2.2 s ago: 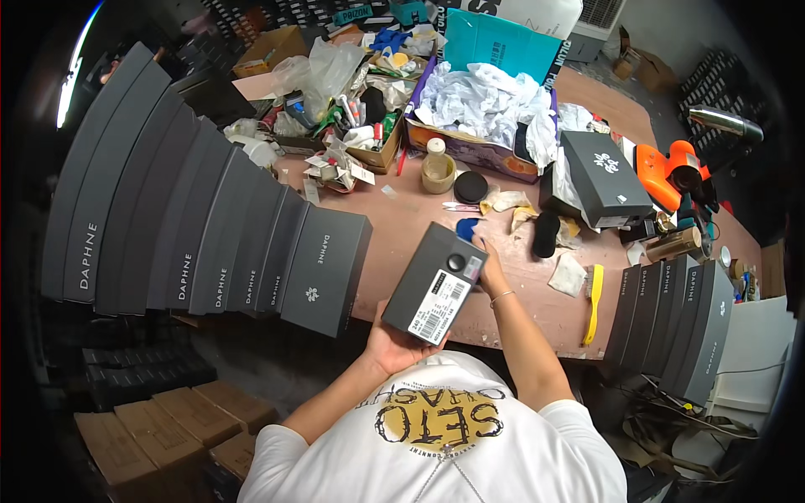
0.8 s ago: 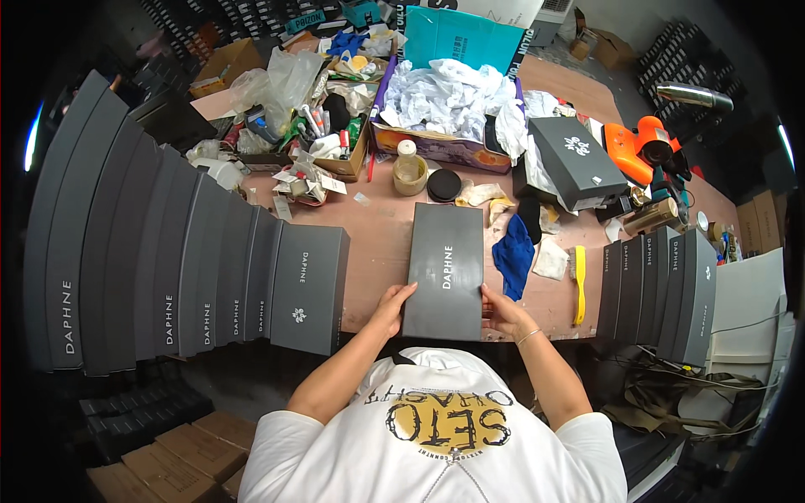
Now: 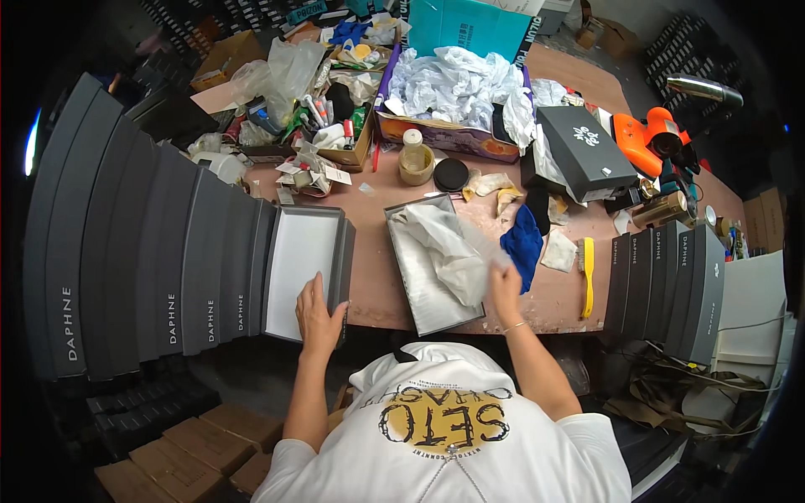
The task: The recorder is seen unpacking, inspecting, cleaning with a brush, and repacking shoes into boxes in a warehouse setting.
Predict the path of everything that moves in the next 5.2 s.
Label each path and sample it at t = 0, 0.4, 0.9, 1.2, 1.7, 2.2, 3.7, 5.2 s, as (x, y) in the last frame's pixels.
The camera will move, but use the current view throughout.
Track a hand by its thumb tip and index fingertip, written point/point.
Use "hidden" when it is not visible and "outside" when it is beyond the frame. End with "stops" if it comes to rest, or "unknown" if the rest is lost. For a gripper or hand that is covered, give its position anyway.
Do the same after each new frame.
dark gray shoebox base: (434, 267) (431, 263) (425, 249) stops
beige plaid high-heeled shoe: hidden (427, 248) (433, 245) (455, 315) (532, 330) (526, 310) (508, 248) (508, 248)
beige plaid high-heeled shoe: hidden hidden hidden hidden hidden hidden (432, 278) (394, 290)
white fabric shoe bag: (441, 254) (431, 254) (437, 264) (443, 325) (483, 337) (474, 317) (360, 250) (383, 197)
white fabric shoe bag: hidden hidden hidden hidden hidden (438, 261) (438, 261) (400, 298)
ribbed translucent packing sheet: (478, 248) (470, 252) (470, 252) (470, 252) (470, 252) (470, 252) (342, 309) (354, 283)
left hand: (338, 301)/(320, 276) (436, 326)/(437, 305) (421, 281)/(434, 271) (420, 323)/(425, 305) (425, 310)/(448, 304) (416, 308)/(424, 279) (395, 286)/(384, 271) (315, 262)/(342, 254)
right hand: (492, 268)/(493, 267) (434, 258)/(435, 234) (440, 268)/(455, 234) (485, 326)/(482, 273) (585, 313)/(562, 300) (563, 296)/(547, 286) (410, 343)/(405, 334) (463, 316)/(466, 289)

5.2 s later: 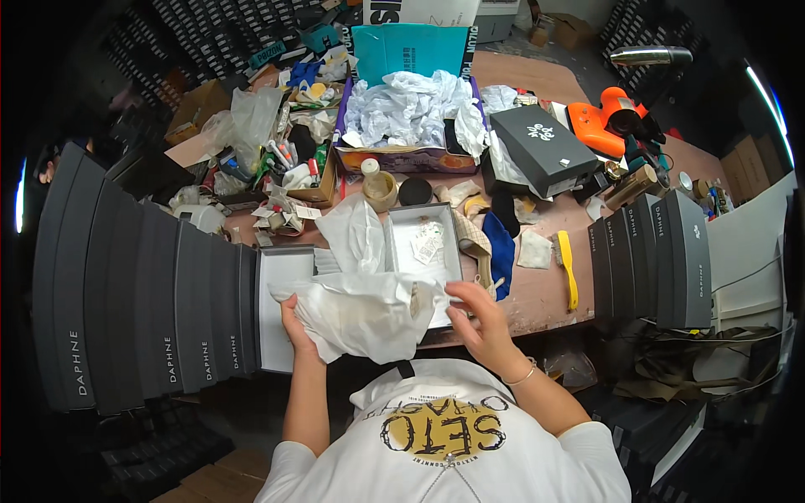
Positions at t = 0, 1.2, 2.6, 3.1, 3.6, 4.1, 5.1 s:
beige plaid high-heeled shoe: (371, 312) (417, 306) (411, 308) (397, 323) (389, 323) (379, 319) (409, 313)
white fabric shoe bag: (362, 314) (351, 266) stops
white paper toe stuffing: hidden (417, 281) hidden hidden (429, 252) (434, 262) (406, 291)
left hand: (295, 295)/(319, 284) (392, 287)/(427, 295) (366, 272)/(387, 271) (368, 267)/(374, 254) (365, 307)/(390, 300) (354, 299)/(382, 297) (386, 296)/(404, 290)
right hand: (437, 326)/(438, 300) (440, 317)/(442, 294) (379, 284)/(384, 289) (378, 327)/(371, 301) (419, 275)/(422, 259) (430, 290)/(432, 271) (409, 304)/(403, 283)

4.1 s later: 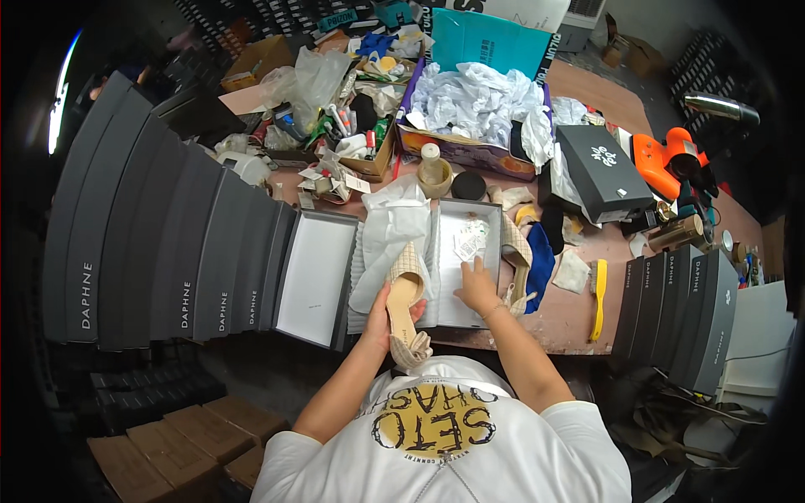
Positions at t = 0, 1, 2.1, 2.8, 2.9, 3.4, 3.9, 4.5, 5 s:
beige plaid high-heeled shoe: (518, 262) (518, 262) (487, 368) (512, 395) (514, 399) (463, 367) (447, 336) (436, 313) (445, 289)
beige plaid high-heeled shoe: (405, 306) (437, 305) (410, 246) stops
white paper toe stuffing: (470, 260) (438, 284) (411, 233) stops
white paper toe stuffing: hidden hidden (504, 331) (532, 348) (538, 324) (471, 229) (471, 229) (462, 242) (467, 290)
left hand: (386, 281)/(413, 285) (419, 285)/(438, 283) (477, 329)/(507, 341) (484, 378)/(514, 371) (488, 381)/(518, 375) (425, 344)/(458, 324) (421, 322)/(448, 314) (400, 302)/(440, 291) (418, 262)/(459, 264)
right hand: (460, 287)/(467, 269) (440, 298)/(439, 276) (499, 349)/(508, 337) (535, 393)/(542, 381) (541, 368)/(548, 359) (448, 362)/(447, 342) (459, 341)/(450, 343) (470, 240)/(467, 233) (473, 303)/(478, 273)

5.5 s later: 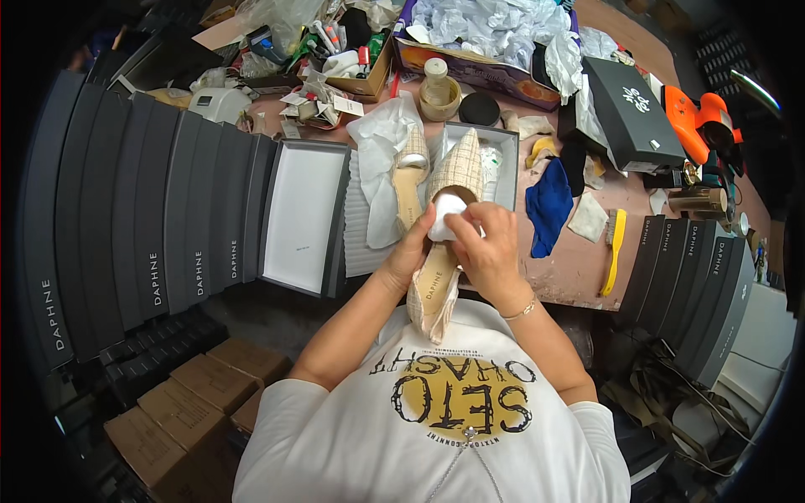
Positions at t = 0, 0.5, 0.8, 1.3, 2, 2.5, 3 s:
beige plaid high-heeled shoe: (445, 239) (441, 229) (439, 227) (485, 213) (496, 171) (496, 171) hidden
beige plaid high-heeled shoe: (410, 174) (410, 174) (410, 174) (412, 186) (457, 236) (479, 235) (459, 218)
white paper toe stuffing: (447, 218) (459, 232) (474, 210) (488, 188) hidden hidden hidden
yellow cleaning brush: (614, 251) (614, 251) (614, 251) (614, 251) (617, 235) (509, 249) (483, 186)
left hand: (423, 200)/(461, 204) (410, 224)/(470, 213) (423, 231)/(469, 206) (403, 210)/(396, 208) (460, 231)/(476, 236) (480, 250)/(491, 261) (452, 222)/(449, 187)
right hand: (454, 242)/(453, 220) (457, 244)/(517, 158) (453, 285)/(466, 219) (481, 245)/(474, 239) (605, 245)/(626, 235) (533, 272)/(522, 247) (553, 184)/(549, 148)

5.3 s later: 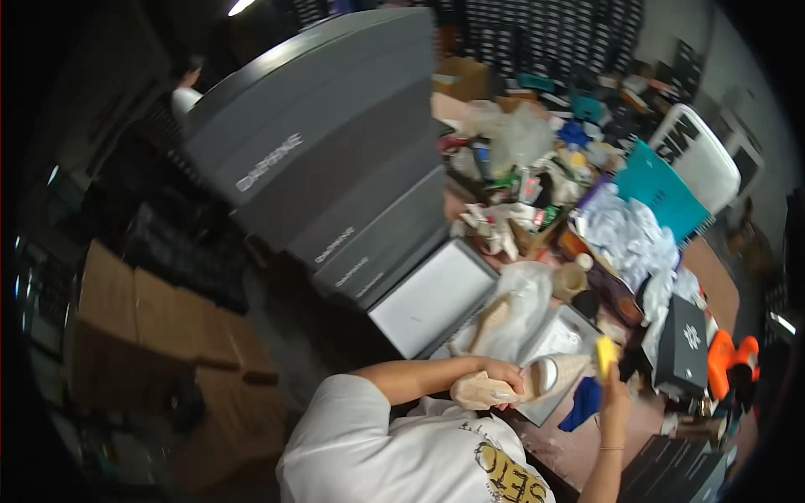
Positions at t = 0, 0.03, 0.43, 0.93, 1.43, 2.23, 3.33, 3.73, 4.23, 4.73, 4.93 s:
beige plaid high-heeled shoe: (522, 382) (515, 384) (502, 375) (501, 350) (512, 304) (572, 382) (583, 394) (548, 388) (520, 361) (546, 353) (545, 343)
white fabric shoe bag: (513, 311) (513, 311) (513, 311) (513, 311) (513, 311) (509, 310) (545, 302) (517, 318) stops
white paper toe stuffing: (546, 375) (539, 378) (534, 347) (525, 308) (515, 270) (578, 366) hidden hidden hidden hidden hidden
yellow cleaning brush: (608, 361) (609, 368) (540, 350) (600, 314) (604, 378) (614, 410) stops
black cleaning pad: hidden hidden hidden hidden hidden hidden hidden hidden (630, 362) (619, 332) (588, 296)
left hand: (514, 394)/(515, 401) (513, 395)/(515, 401) (513, 364)/(522, 337) (508, 340)/(509, 322) (518, 292)/(536, 297) (518, 315)/(513, 300) (530, 319)/(524, 317) (494, 395)/(498, 375) (522, 376)/(529, 368) (535, 382)/(541, 370) (533, 361)/(542, 356)
right hand: (570, 402)/(574, 380) (586, 394)/(593, 373) (566, 370)/(566, 346) (593, 340)/(598, 316) (577, 402)/(591, 383) (566, 429)/(564, 413) (597, 449)/(594, 423) (576, 432)/(558, 406) (613, 371)/(623, 369) (612, 354)/(620, 338) (587, 312)/(590, 299)

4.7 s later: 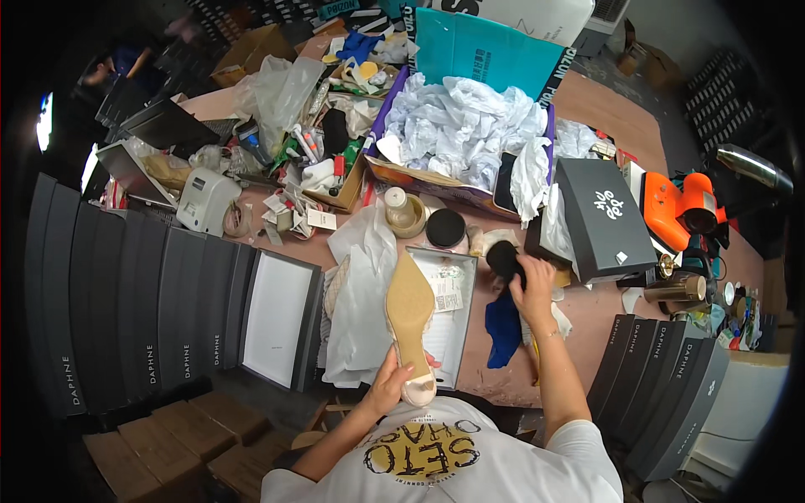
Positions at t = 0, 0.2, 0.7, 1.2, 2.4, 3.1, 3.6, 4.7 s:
beige plaid high-heeled shoe: (410, 327) (401, 320) (405, 347) (424, 375) (420, 306) stops
beige plaid high-heeled shoe: (335, 289) (335, 289) (335, 289) (335, 289) (351, 291) (351, 325) (385, 348) (372, 355)
black cleaning pad: (504, 260) (447, 227) (395, 383) (425, 357) (371, 356) (445, 226) (392, 379) (510, 320)
left hand: (411, 365)/(419, 343) (392, 348)/(410, 330) (365, 364)/(409, 352) (392, 408)/(432, 384) (356, 307)/(348, 309) (348, 320)/(379, 308) (363, 348)/(421, 353) (346, 332)/(395, 325)
right hand: (517, 273)/(520, 253) (466, 235)/(462, 219) (425, 372)/(412, 361) (432, 363)/(429, 352) (380, 355)/(377, 342) (464, 224)/(464, 209) (412, 375)/(403, 366) (455, 383)/(463, 330)

